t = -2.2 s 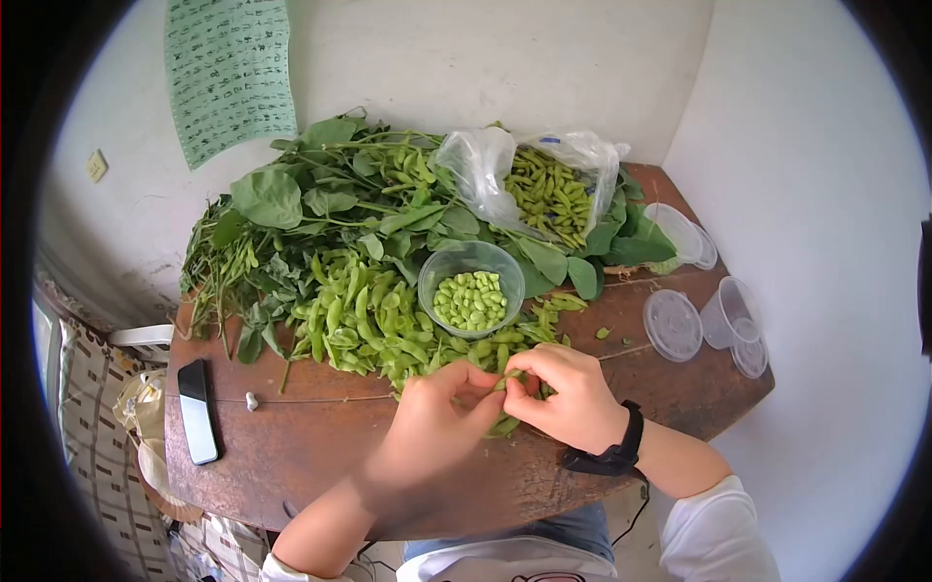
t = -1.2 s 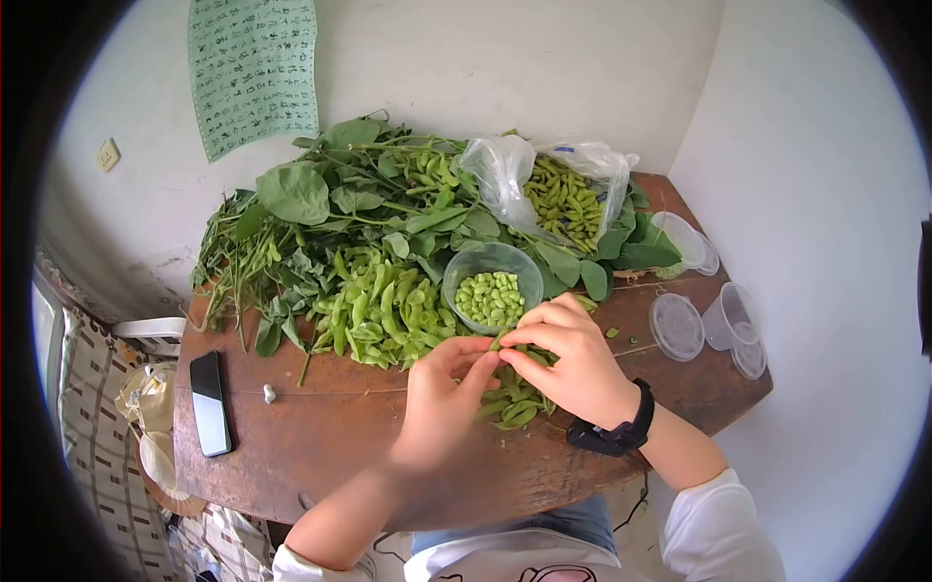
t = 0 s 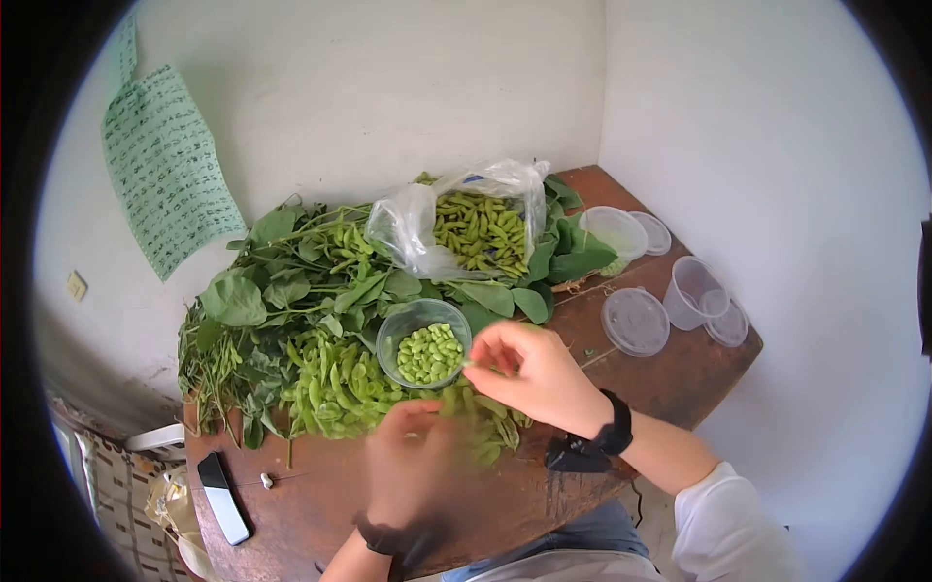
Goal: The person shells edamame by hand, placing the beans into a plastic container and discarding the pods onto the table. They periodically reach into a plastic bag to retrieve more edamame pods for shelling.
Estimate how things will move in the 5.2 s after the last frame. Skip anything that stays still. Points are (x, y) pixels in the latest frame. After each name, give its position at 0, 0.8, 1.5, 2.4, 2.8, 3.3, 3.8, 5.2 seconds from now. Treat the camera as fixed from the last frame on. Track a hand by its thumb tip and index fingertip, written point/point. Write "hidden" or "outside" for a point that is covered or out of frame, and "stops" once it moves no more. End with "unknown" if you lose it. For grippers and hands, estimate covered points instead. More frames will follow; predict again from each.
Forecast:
green edamame pod: hidden hidden hidden (447, 407) (454, 411) (462, 410) (472, 430) hidden
left hand: (443, 425)/(437, 410) (427, 409)/(433, 411) (431, 411)/(436, 410) (438, 420)/(470, 420) (461, 435)/(471, 429) (456, 423)/(472, 428) (468, 441)/(486, 449) (466, 433)/(455, 421)
right hand: (473, 375)/(479, 360) (490, 213)/(496, 219) (492, 221)/(490, 209) (464, 400)/(441, 393) (465, 405)/(447, 396) (473, 411)/(450, 401) (479, 439)/(446, 420) (475, 436)/(438, 375)

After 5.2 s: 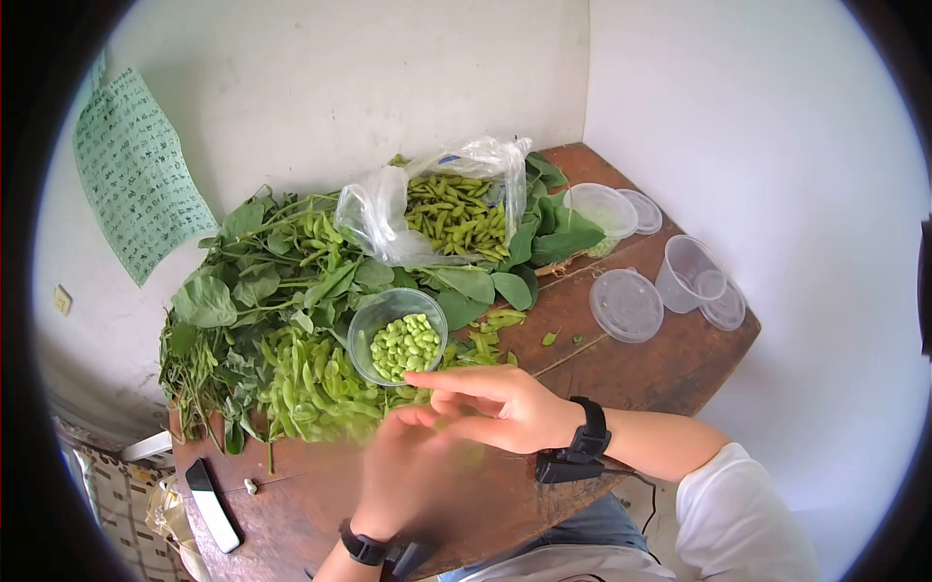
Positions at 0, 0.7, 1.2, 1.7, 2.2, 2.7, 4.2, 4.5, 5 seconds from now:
green edamame pod: hidden (430, 422) (430, 412) (395, 420) (369, 387) (374, 384) (379, 403) (387, 420) (390, 420)
left hand: (445, 434)/(433, 421) (433, 432)/(412, 424) (425, 430)/(412, 424) (396, 429)/(392, 410) (369, 404)/(361, 379) (374, 401)/(364, 379) (383, 413)/(360, 411) (394, 421)/(360, 408) (409, 432)/(366, 405)
right hand: (453, 438)/(407, 375) (445, 427)/(414, 377) (440, 417)/(430, 399) (431, 427)/(398, 415) (386, 404)/(377, 382) (401, 363)/(398, 349) (405, 405)/(385, 376) (413, 425)/(391, 396) (410, 413)/(415, 421)

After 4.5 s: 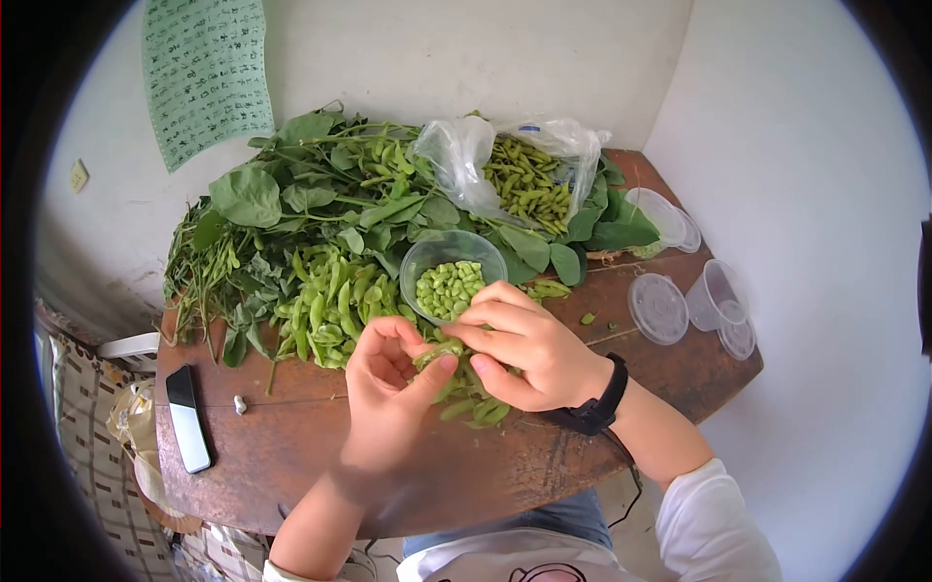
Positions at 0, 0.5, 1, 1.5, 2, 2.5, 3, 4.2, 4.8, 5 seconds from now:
green edamame pod: (441, 354) (448, 354) (459, 349) (451, 345) (454, 348) hidden hidden hidden hidden hidden
left hand: (448, 357)/(415, 336) (464, 371)/(426, 333) (452, 359)/(448, 339) (451, 361)/(450, 359) (455, 363)/(453, 360) (476, 380)/(457, 352) (473, 369)/(463, 364) (466, 367)/(464, 368) (457, 352)/(473, 353) (458, 356)/(462, 347)
right hand: (467, 365)/(456, 329) (474, 350)/(471, 360) (469, 334)/(456, 333) (464, 354)/(450, 323) (470, 356)/(463, 340) (547, 239)/(546, 216) (548, 160)/(537, 159) (557, 168)/(559, 170) (498, 351)/(468, 312) (503, 341)/(489, 301)

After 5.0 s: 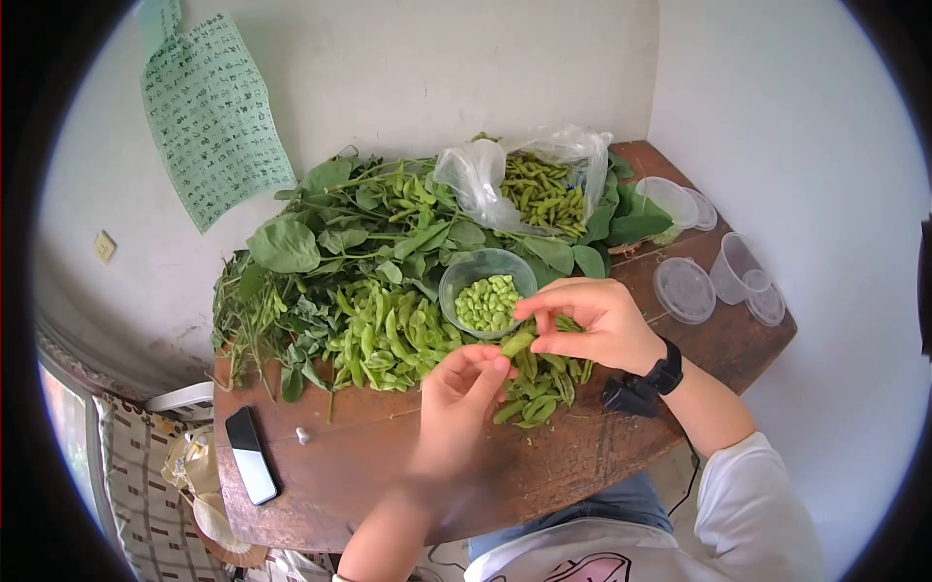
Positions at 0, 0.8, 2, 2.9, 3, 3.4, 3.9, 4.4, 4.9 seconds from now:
green edamame pod: (517, 342) (525, 358) (535, 380) (531, 371) (530, 371) (523, 364) (518, 354) stops
left hand: (500, 360)/(503, 353) (520, 378)/(528, 372) (540, 395)/(547, 400) (536, 386)/(532, 367) (534, 383)/(530, 368) (529, 379)/(533, 376) (509, 368)/(507, 352) (520, 376)/(503, 357) (520, 378)/(499, 348)
right hand: (538, 341)/(520, 308) (534, 371)/(514, 354) (540, 394)/(506, 366) (534, 390)/(502, 320) (534, 391)/(501, 322) (532, 383)/(503, 310) (534, 366)/(503, 326) (528, 364)/(504, 332) (528, 360)/(499, 328)

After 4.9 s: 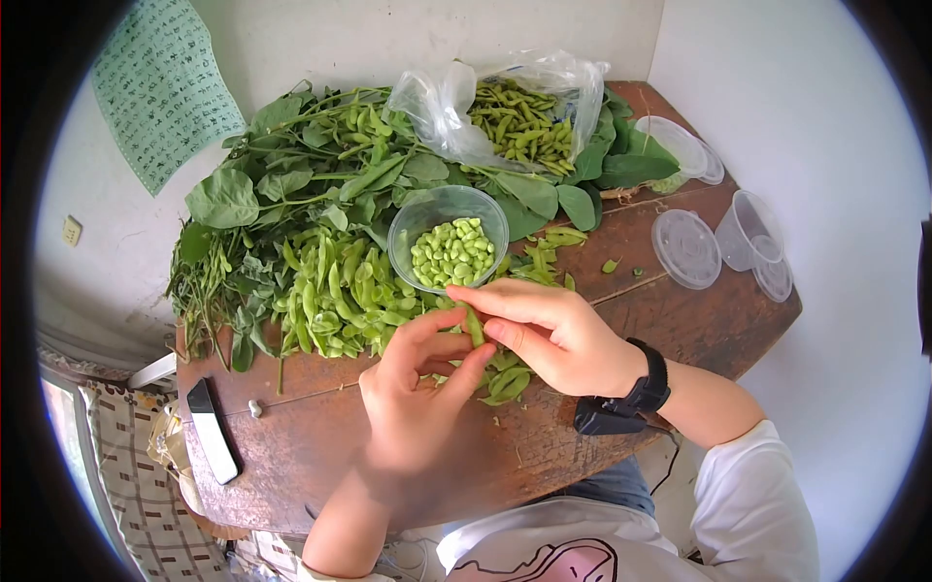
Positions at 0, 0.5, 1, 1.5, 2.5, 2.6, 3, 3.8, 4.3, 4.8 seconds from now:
green edamame pod: (473, 324) (484, 326) (477, 317) (482, 323) (467, 312) (464, 315) (452, 313) (473, 321) (474, 317) (484, 340)
left hand: (482, 352)/(455, 314) (486, 355)/(451, 302) (478, 342)/(473, 326) (463, 331)/(477, 334) (459, 335)/(464, 328) (458, 331)/(463, 323) (443, 328)/(448, 316) (449, 326)/(454, 310) (466, 333)/(459, 317) (474, 355)/(479, 339)
right hand: (491, 332)/(452, 290) (499, 331)/(472, 312) (496, 335)/(474, 299) (495, 338)/(464, 307) (489, 330)/(476, 315) (487, 318)/(483, 301) (467, 322)/(461, 298) (471, 281)/(460, 244) (484, 318)/(471, 309) (495, 322)/(475, 336)

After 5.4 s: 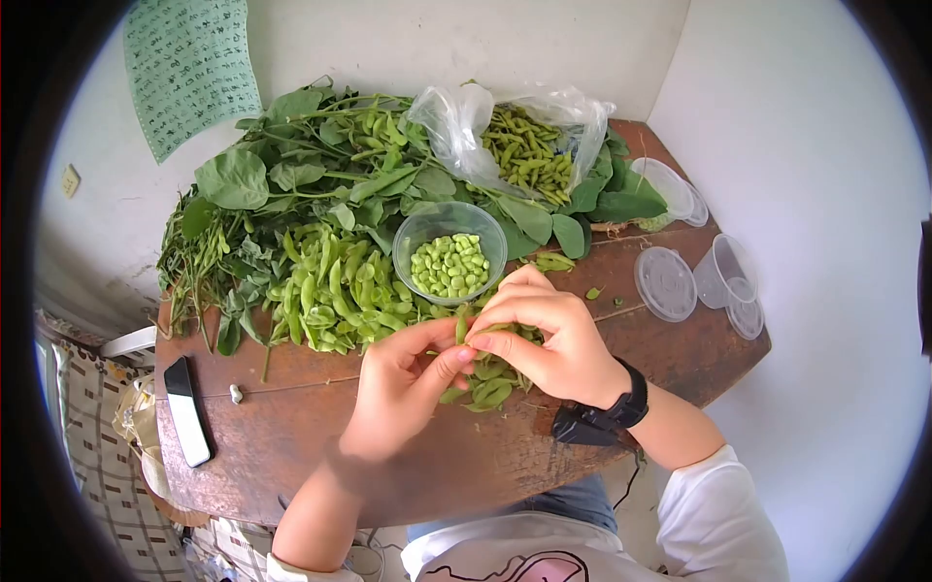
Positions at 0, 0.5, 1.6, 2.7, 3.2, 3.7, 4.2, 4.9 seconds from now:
green edamame pod: (463, 327) (487, 306) (486, 295) (483, 310) (489, 319) hidden hidden hidden
left hand: (467, 348)/(471, 329) (454, 341)/(466, 326) (478, 311)/(473, 301) (475, 329)/(473, 319) (488, 333)/(481, 328) (474, 340)/(470, 331) (469, 331)/(468, 320) (466, 356)/(465, 324)
right hand: (482, 343)/(478, 331) (510, 296)/(493, 289) (504, 302)/(500, 289) (503, 326)/(492, 304) (507, 318)/(493, 308) (524, 202)/(511, 199) (572, 84)/(550, 94) (539, 116)/(536, 118)

